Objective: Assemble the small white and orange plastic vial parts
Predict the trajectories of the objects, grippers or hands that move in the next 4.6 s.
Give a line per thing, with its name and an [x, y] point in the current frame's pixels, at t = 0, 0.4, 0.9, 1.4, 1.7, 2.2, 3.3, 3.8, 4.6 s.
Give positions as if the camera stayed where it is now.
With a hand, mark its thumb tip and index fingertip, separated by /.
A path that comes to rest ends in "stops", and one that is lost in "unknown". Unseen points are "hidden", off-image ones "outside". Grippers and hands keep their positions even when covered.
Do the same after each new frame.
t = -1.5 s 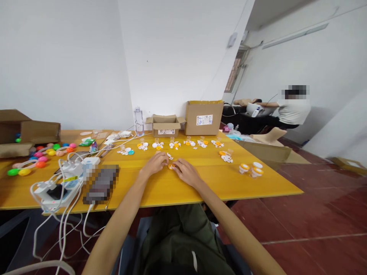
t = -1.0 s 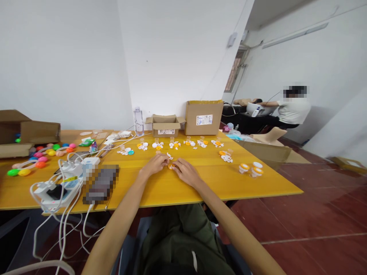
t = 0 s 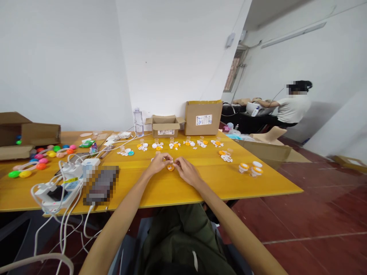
left hand: [172, 162]/[172, 163] [173, 162]/[173, 164] [174, 162]/[174, 164] [173, 163]/[175, 164] [172, 163]/[174, 164] [175, 170]/[172, 165] [172, 170]/[173, 169] [173, 171]/[173, 169] [175, 171]/[173, 168]

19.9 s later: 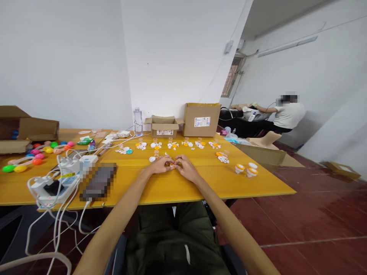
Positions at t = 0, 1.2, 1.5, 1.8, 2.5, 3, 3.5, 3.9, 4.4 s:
left hand: [172, 168]/[176, 166] [173, 168]/[176, 167] [173, 168]/[176, 166] [174, 168]/[176, 167] [171, 168]/[175, 165] [163, 158]/[167, 154] [154, 152]/[155, 148] [158, 158]/[161, 149] [163, 160]/[168, 155]

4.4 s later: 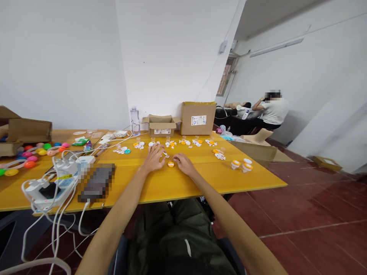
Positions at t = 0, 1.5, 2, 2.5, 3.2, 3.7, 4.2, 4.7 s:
left hand: [162, 159]/[166, 154] [172, 168]/[167, 165] stops

